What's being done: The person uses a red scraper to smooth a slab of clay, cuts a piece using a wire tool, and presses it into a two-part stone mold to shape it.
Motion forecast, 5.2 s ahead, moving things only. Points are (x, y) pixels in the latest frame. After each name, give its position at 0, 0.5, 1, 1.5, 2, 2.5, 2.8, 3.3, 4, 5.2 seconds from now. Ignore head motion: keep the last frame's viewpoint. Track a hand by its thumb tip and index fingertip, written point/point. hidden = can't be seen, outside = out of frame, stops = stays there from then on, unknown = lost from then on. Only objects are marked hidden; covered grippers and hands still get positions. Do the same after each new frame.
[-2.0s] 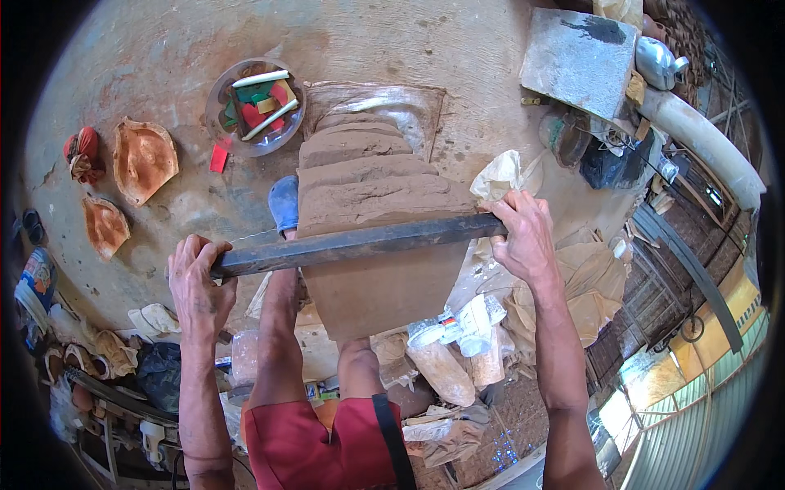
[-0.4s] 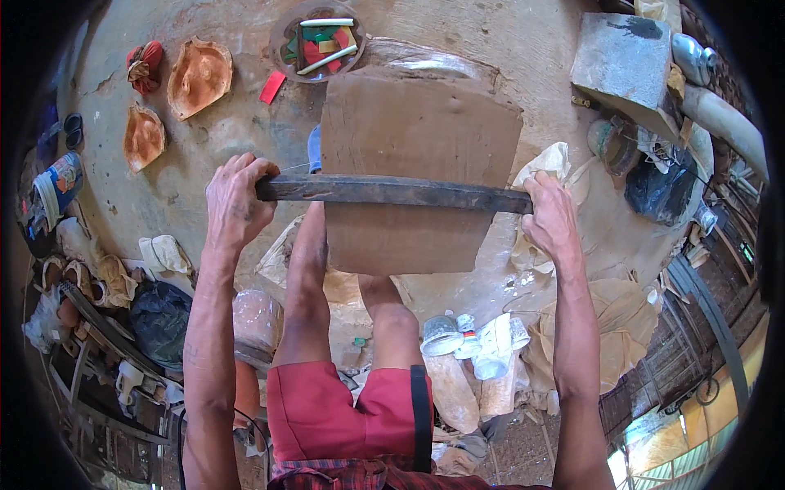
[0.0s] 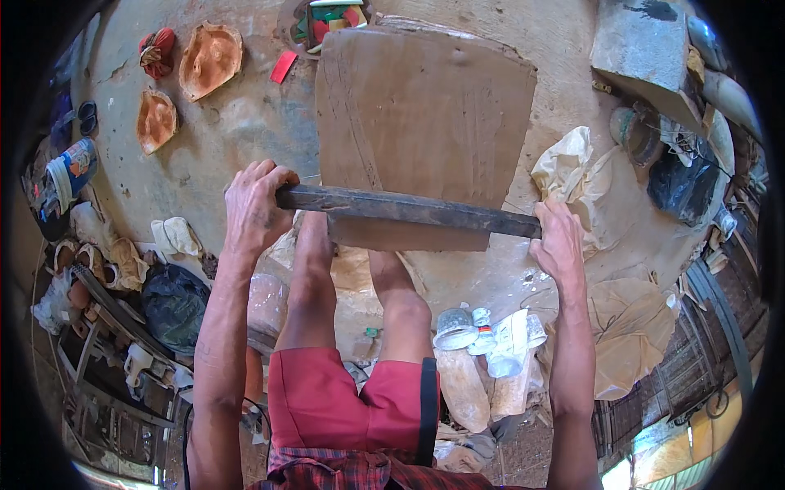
dark bow-shaped wire clay cutter: (411, 209) (422, 261) (425, 282) (438, 290) (563, 156) (545, 140) (545, 140) (545, 140) (545, 140) hidden
thin brown clay slab: (423, 135) (423, 135) (423, 135) (423, 135) (423, 135) (423, 135) (423, 135) (433, 145) (170, 244) (200, 59)
left hand: (283, 201)/(289, 183) (307, 245)/(313, 230) (311, 256)/(320, 237) (406, 318)/(423, 300) (394, 281)/(396, 250) (343, 238)/(347, 199) (331, 231)/(350, 178) (396, 251)/(420, 206) unknown
right hand: (541, 238)/(540, 221) (525, 280)/(525, 265) (508, 303)/(512, 287) (514, 344)/(522, 339) (522, 134)/(512, 142) (489, 243)/(472, 226) (419, 234)/(416, 230) (407, 245)/(415, 250) (375, 218)/(343, 165) (228, 42)/(240, 34)

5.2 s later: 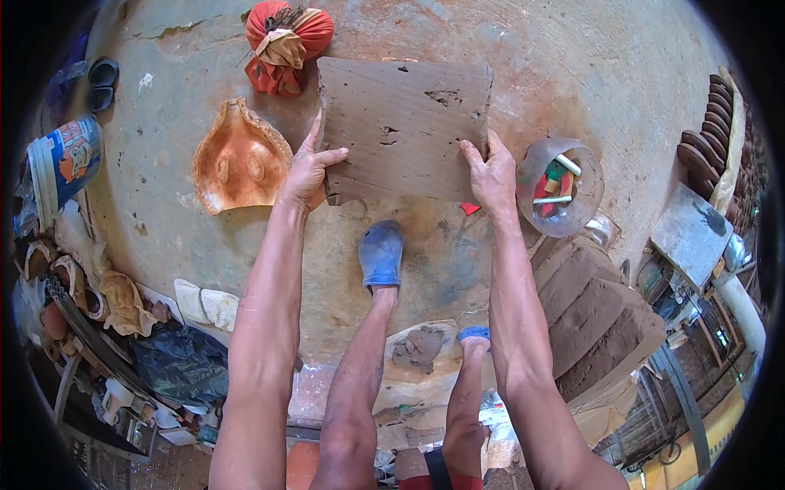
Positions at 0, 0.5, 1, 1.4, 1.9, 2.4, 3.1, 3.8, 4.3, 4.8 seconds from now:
red plastic scraper: (470, 208) (470, 208) (470, 208) (470, 208) (470, 208) (496, 198) (661, 361) (558, 408) (666, 379) (642, 384)
left hand: (347, 152)/(330, 111) (342, 151)/(330, 120) (327, 94)/(304, 92) (347, 99)/(341, 84) (327, 119)/(305, 103) (310, 160)/(269, 141) (518, 366)/(496, 332) (513, 398)/(525, 370) (519, 404)/(507, 374) (535, 401)/(540, 379)
right hand: (463, 143)/(471, 133) (462, 142)/(472, 132) (476, 96)/(488, 102) (455, 99)/(467, 90) (482, 116)/(491, 109) (470, 191)/(492, 194) (638, 364)/(649, 350) (554, 409)/(559, 401) (639, 351)/(644, 347) (624, 365)/(628, 356)

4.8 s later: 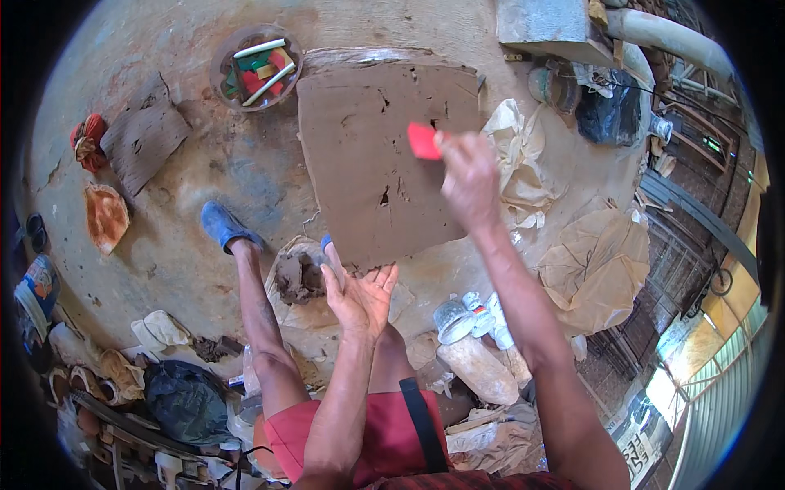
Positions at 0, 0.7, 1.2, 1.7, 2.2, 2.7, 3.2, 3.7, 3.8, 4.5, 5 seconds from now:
red plastic scraper: (424, 141) (399, 193) (453, 134) (404, 150) (425, 209) (447, 115) (459, 193) (412, 188) (396, 182) (377, 159) (432, 62)
left hand: (321, 264)/(361, 241) (327, 259)/(376, 241) (314, 274)/(361, 251) (322, 272)/(358, 255) (326, 263)/(367, 242) (326, 260)/(365, 239) (323, 257)/(353, 241) (318, 262)/(337, 235) (316, 263)/(336, 236) (320, 265)/(342, 245) (292, 178)/(299, 146)
right hand: (451, 155)/(440, 139) (430, 196)/(414, 185) (455, 156)/(451, 145) (436, 156)/(426, 143) (445, 218)/(434, 205) (479, 126)/(462, 113) (476, 210)/(473, 195) (404, 215)/(409, 196) (389, 209)/(394, 192) (364, 175)/(369, 176) (435, 92)/(437, 90)

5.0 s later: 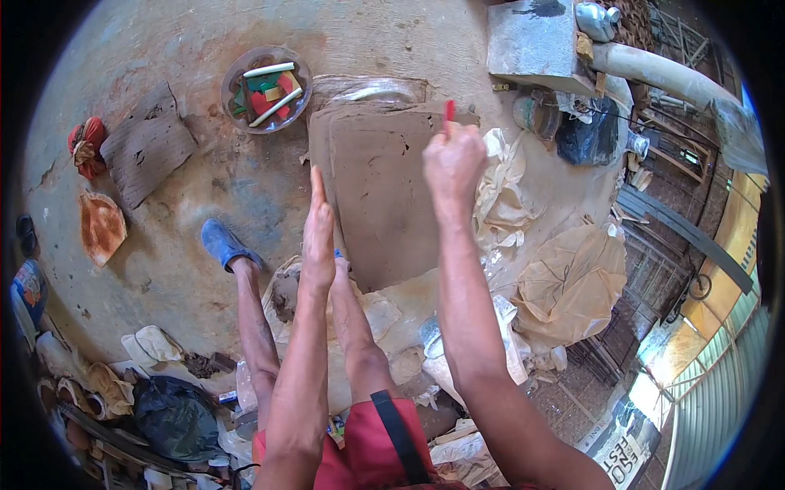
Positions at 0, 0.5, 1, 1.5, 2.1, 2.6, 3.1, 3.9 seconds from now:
red plastic scraper: (449, 114) (463, 109) (346, 110) (380, 288) (395, 222) (430, 108) (430, 250) (438, 259)
left hand: (321, 208)/(319, 176) (327, 183)/(336, 153) (291, 232)/(304, 204) (319, 284)/(357, 259) (341, 281)/(398, 255) (367, 291)/(407, 267) (369, 286)/(408, 264) (378, 273)/(421, 251)
right hand: (444, 135)/(444, 132) (448, 131)/(449, 122) (375, 126)/(359, 115) (392, 299)/(383, 284) (418, 228)/(408, 217) (460, 130)/(444, 118) (445, 256)/(437, 245) (446, 269)/(443, 257)

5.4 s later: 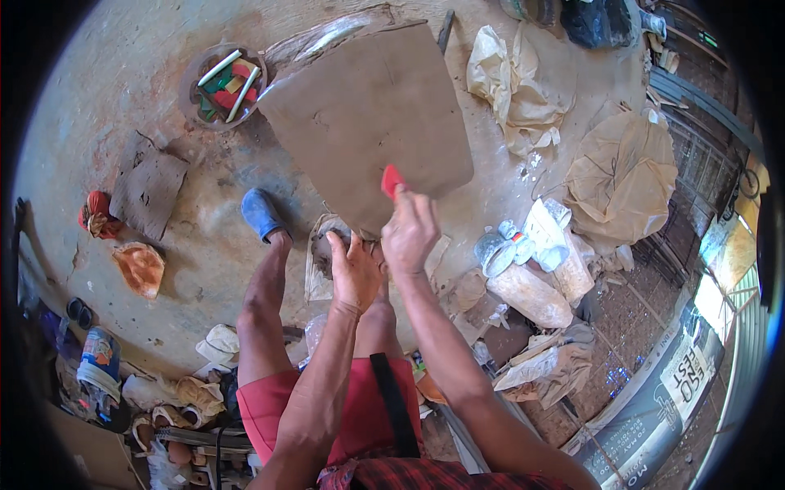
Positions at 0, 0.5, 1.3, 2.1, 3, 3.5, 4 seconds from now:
red plastic scraper: (392, 181) (389, 241) (349, 28) (401, 186) (465, 156) (425, 215) (365, 138)
left hand: (323, 233)/(366, 213) (287, 213)/(308, 210) (249, 216)/(260, 202) (298, 235)/(301, 225) (322, 230)/(340, 214) (312, 236)/(337, 213) (275, 256)/(282, 236)
right hand: (405, 199)/(405, 185) (388, 240)/(392, 234) (363, 61)/(363, 63) (430, 187)/(416, 175) (459, 178)/(456, 166) (414, 229)/(415, 226) (350, 140)/(354, 148)

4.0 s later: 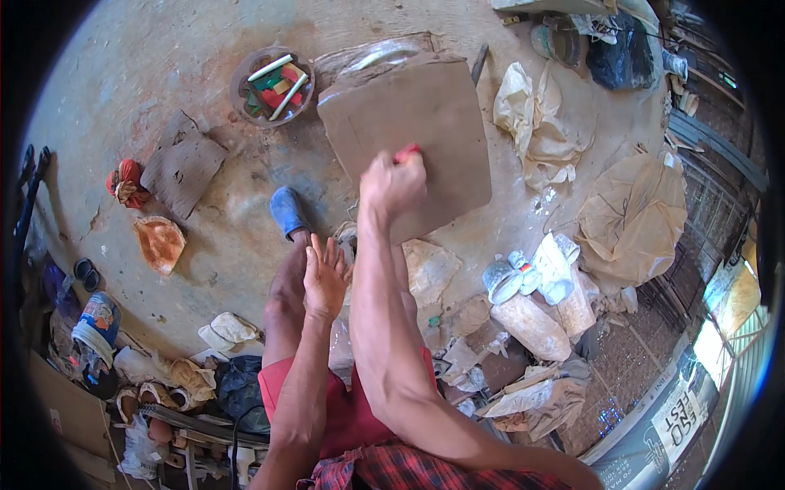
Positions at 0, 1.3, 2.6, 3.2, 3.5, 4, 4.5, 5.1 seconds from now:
dark bow-shaped wire clay cutter: (478, 66) (478, 66) (519, 116) (578, 41) (408, 83) (359, 121) (354, 104) (345, 109)
red plastic scraper: (406, 154) (264, 156) stops
left hand: (304, 249)/(310, 234) (345, 256)/(359, 245) (499, 53)/(502, 59) (560, 197)/(547, 169) (290, 96)/(296, 82) (261, 133)/(259, 118) (268, 174)/(260, 151) (263, 177)/(257, 156)
right hand: (387, 155)/(390, 162) (475, 109)/(481, 109) (517, 251)/(527, 239) (580, 175)/(582, 163) (551, 121)/(556, 93) (496, 92)/(479, 76) (501, 81)/(493, 61) (499, 82)/(476, 61)

